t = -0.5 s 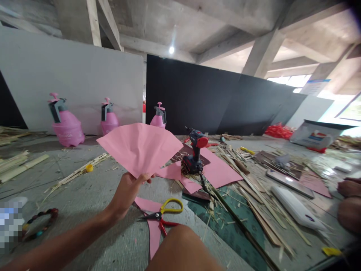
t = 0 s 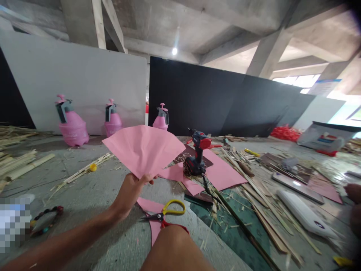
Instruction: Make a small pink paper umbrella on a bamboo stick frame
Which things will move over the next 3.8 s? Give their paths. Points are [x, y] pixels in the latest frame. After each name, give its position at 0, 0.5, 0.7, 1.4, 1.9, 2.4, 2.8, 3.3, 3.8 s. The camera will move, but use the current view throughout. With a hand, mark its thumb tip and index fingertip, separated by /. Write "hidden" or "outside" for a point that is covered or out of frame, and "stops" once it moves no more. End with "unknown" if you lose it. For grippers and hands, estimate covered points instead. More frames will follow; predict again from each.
fan-shaped pink paper: [143, 149] [137, 146] [133, 145] [146, 151] [144, 153] [144, 152] [143, 152] stops
yellow utility knife: hidden hidden [176, 179] [174, 188] [172, 191] [172, 191] [173, 189] [172, 190] [170, 190]
left hand: [153, 173]/[153, 182] [147, 170]/[148, 179] [143, 171]/[138, 184] [150, 174]/[150, 170] [150, 175]/[151, 176] [150, 174]/[150, 177] [149, 174]/[149, 177] [152, 176]/[150, 180] [151, 176]/[149, 181]

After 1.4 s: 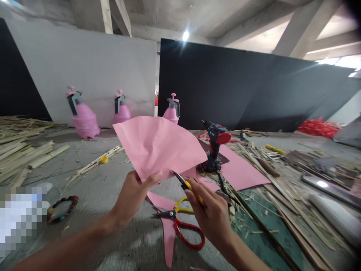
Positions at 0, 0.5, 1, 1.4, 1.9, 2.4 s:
left hand: [162, 171]/[162, 166] [163, 172]/[162, 173] [162, 171]/[161, 174] [161, 170]/[160, 173] [164, 173]/[162, 177] [163, 172]/[161, 178]

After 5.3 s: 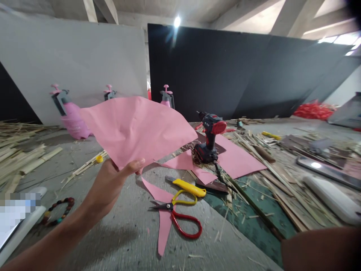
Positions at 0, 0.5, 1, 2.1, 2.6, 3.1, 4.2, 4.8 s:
fan-shaped pink paper: [134, 130] [135, 129] [135, 128] [132, 128] [138, 132] [145, 137] stops
red and yellow handled scissors: [174, 209] [174, 209] [174, 209] [188, 187] [182, 198] [178, 200] stops
left hand: [144, 159]/[136, 171] [145, 160]/[136, 170] [143, 158]/[136, 169] [141, 156]/[133, 169] [150, 166]/[146, 168] [151, 170]/[141, 179] [151, 172]/[142, 179] [151, 174]/[145, 179]

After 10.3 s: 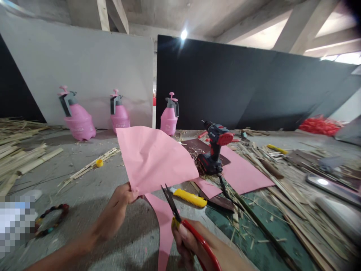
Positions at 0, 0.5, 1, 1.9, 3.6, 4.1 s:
fan-shaped pink paper: [152, 157] [152, 157] [155, 157] [153, 156] [155, 157] [145, 148]
red and yellow handled scissors: hidden [178, 218] [180, 216] [180, 218] [175, 243] [168, 234]
left hand: [137, 190]/[136, 201] [136, 190]/[135, 201] [141, 198]/[136, 212] [139, 194]/[133, 207] [134, 181]/[124, 191] [131, 187]/[129, 195]

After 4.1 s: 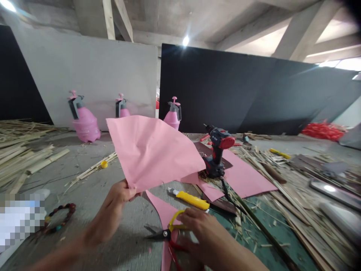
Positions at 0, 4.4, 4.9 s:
fan-shaped pink paper: [150, 151] [143, 156] [146, 152]
yellow utility knife: [191, 199] [178, 183] [176, 206]
right hand: [186, 230]/[178, 226] [186, 188]/[182, 189] [181, 209]/[175, 205]

